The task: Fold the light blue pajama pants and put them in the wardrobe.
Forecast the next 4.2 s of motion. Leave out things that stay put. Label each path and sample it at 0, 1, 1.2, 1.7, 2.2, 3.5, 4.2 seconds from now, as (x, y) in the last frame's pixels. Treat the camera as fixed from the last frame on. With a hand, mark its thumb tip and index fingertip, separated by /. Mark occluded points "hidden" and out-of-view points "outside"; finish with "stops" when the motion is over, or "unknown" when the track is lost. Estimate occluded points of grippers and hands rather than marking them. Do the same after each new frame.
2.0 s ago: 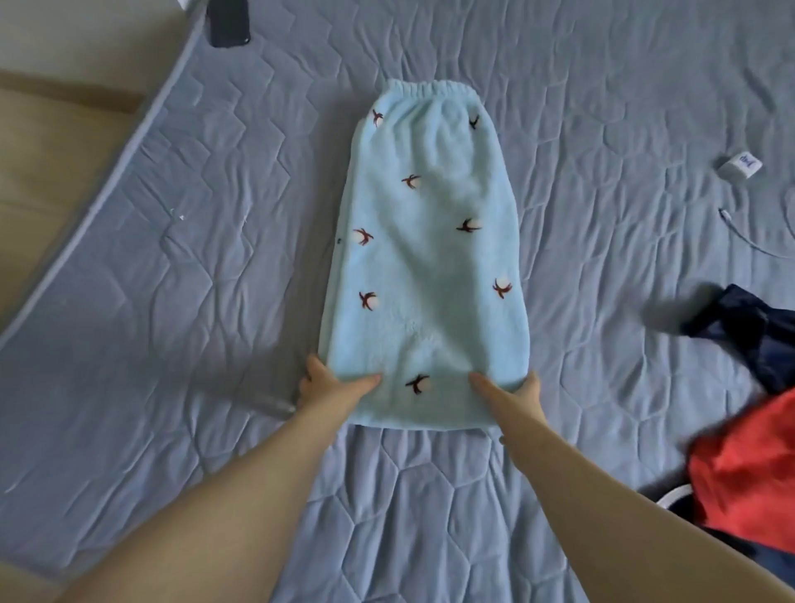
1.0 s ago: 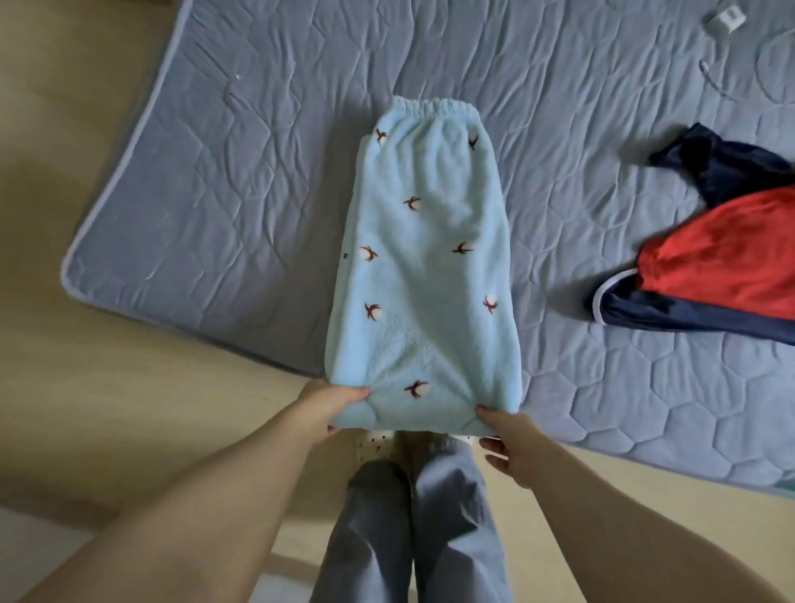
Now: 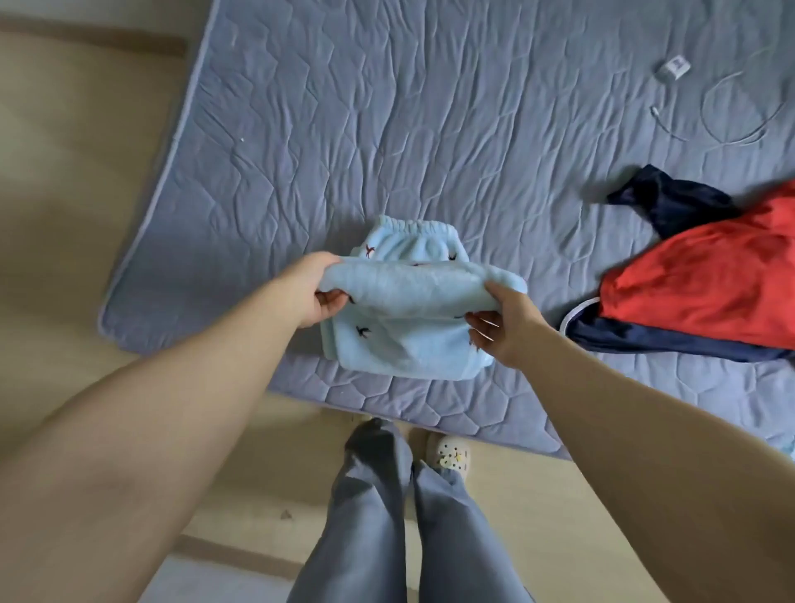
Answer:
light blue pajama pants: (412, 305) (419, 277) (419, 280) (402, 298) (190, 176) hidden hidden
left hand: (341, 263)/(345, 267) (380, 267)/(349, 253) (379, 269)/(367, 274) (358, 275)/(362, 288) (55, 144)/(104, 172) unknown
right hand: (479, 285)/(476, 298) (444, 268)/(481, 251) (456, 270)/(476, 280) (441, 281)/(441, 300) (246, 71)/(260, 122) unknown

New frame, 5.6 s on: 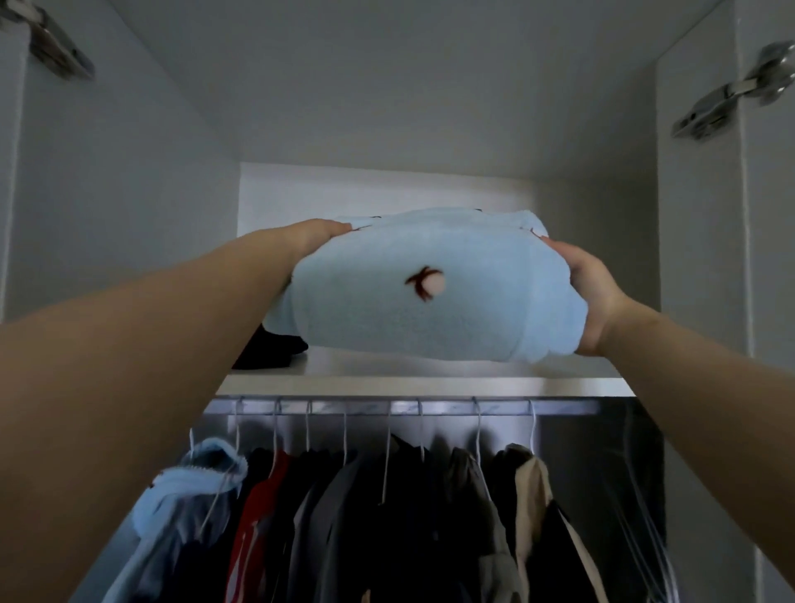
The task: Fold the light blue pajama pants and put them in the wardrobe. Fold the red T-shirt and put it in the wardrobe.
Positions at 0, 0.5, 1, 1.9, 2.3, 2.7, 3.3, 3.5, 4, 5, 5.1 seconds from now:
light blue pajama pants: (426, 286) (397, 311) (375, 329) (393, 337) (389, 332) (382, 324) (382, 324) (382, 324) hidden hidden hidden

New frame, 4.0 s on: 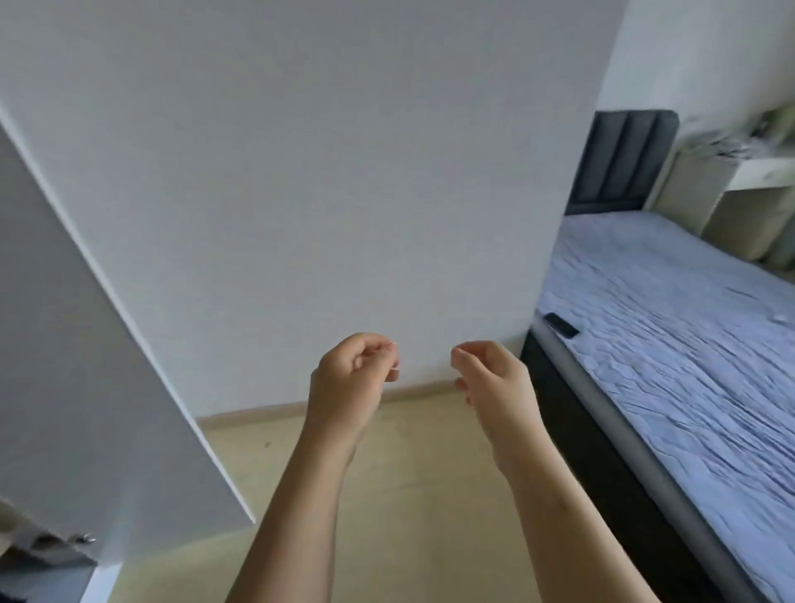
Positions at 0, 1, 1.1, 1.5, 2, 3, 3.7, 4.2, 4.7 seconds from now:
left hand: (390, 345)/(400, 349) outside outside outside outside outside outside outside outside
right hand: (452, 349)/(446, 352) outside outside outside outside outside outside outside outside

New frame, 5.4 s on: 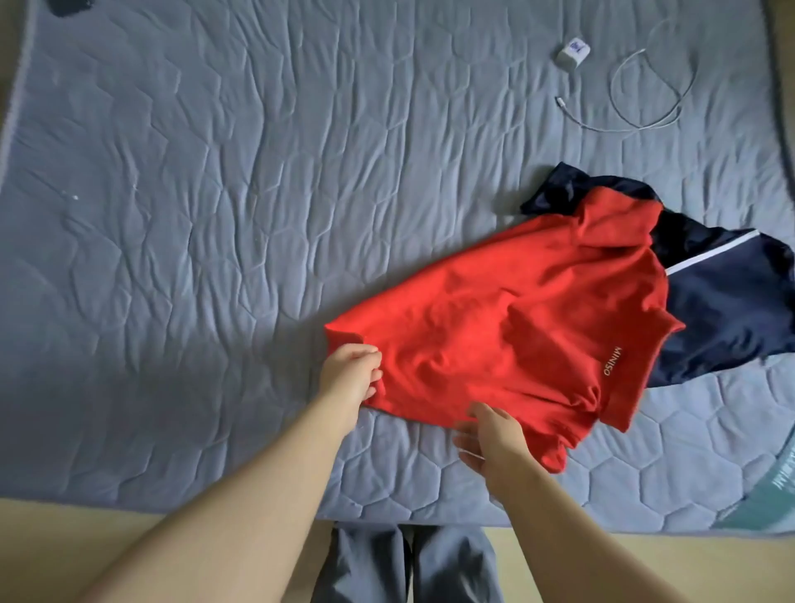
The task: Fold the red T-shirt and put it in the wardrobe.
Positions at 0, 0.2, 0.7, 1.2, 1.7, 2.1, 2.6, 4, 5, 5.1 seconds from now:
red polo T-shirt: (522, 329) (522, 329) (516, 321) (522, 315) (529, 313) (516, 346) (355, 499) hidden (338, 291) (338, 291)
left hand: (377, 355)/(379, 349) (449, 357)/(455, 352) (568, 389)/(571, 370) (579, 372)/(583, 365) (551, 338)/(562, 340) (463, 330)/(463, 318) (75, 316)/(176, 289) unknown
right hand: (468, 409)/(463, 414) (523, 416)/(520, 420) (622, 398)/(606, 371) (645, 379)/(657, 368) (629, 335)/(615, 312) (575, 351)/(586, 332) (684, 476)/(667, 311) unknown

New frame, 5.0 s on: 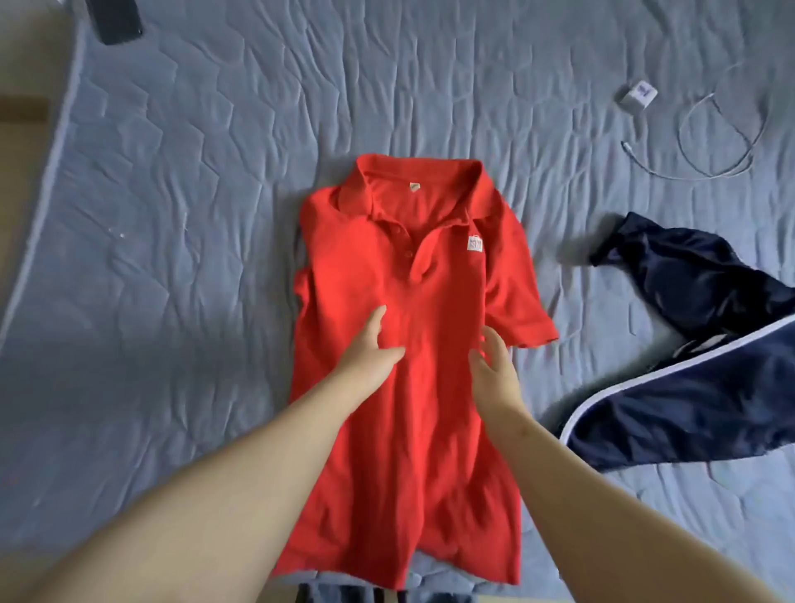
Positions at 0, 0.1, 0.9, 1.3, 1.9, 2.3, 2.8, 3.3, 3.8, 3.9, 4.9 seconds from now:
red polo T-shirt: (412, 367) (412, 367) (418, 363) (428, 373) (419, 371) (421, 375) (431, 384) (423, 374) (427, 368) (421, 375) (406, 383)
left hand: (402, 349)/(384, 304) (413, 393)/(397, 348) (451, 525)/(453, 478) (449, 528)/(453, 479) (385, 539)/(375, 499) (396, 550)/(376, 503) (404, 551)/(376, 507) (369, 528)/(363, 508) (314, 500)/(301, 498) (295, 502)/(284, 507) (299, 299)/(317, 318)
right hand: (471, 353)/(476, 323) (477, 389)/(477, 365) (538, 542)/(521, 532) (577, 535)/(565, 532) (534, 586)/(552, 565) (545, 577)/(552, 574) (629, 600)/(620, 566) (565, 558)/(567, 526) (383, 543)/(386, 522) (354, 552)/(360, 531) (384, 326)/(394, 308)

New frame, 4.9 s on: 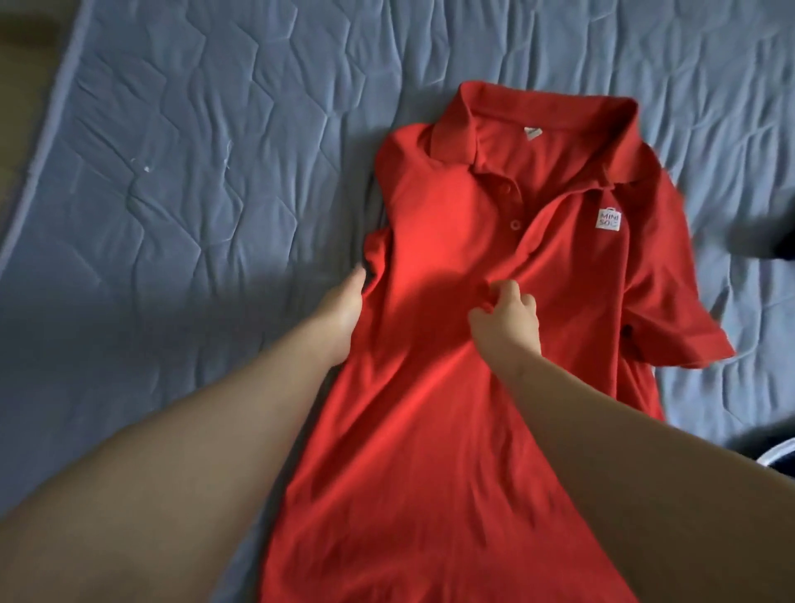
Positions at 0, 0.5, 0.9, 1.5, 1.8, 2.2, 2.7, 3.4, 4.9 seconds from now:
red polo T-shirt: (491, 385) (472, 345) (468, 348) (479, 362) (492, 377) (518, 366) (561, 360) (531, 365) (547, 372)
left hand: (363, 262)/(379, 290) (289, 197)/(268, 184) (306, 206)/(290, 197) (428, 253)/(443, 202) (508, 274)/(511, 230) (570, 340)/(565, 285) (596, 299)/(580, 265) (561, 253)/(557, 229) (631, 270)/(627, 247)
right hand: (476, 308)/(486, 286) (474, 271)/(488, 272) (470, 267)/(489, 268) (508, 298)/(518, 286) (670, 332)/(698, 334) (663, 316)/(674, 324) outside (613, 340)/(638, 272) (664, 479)/(657, 466)

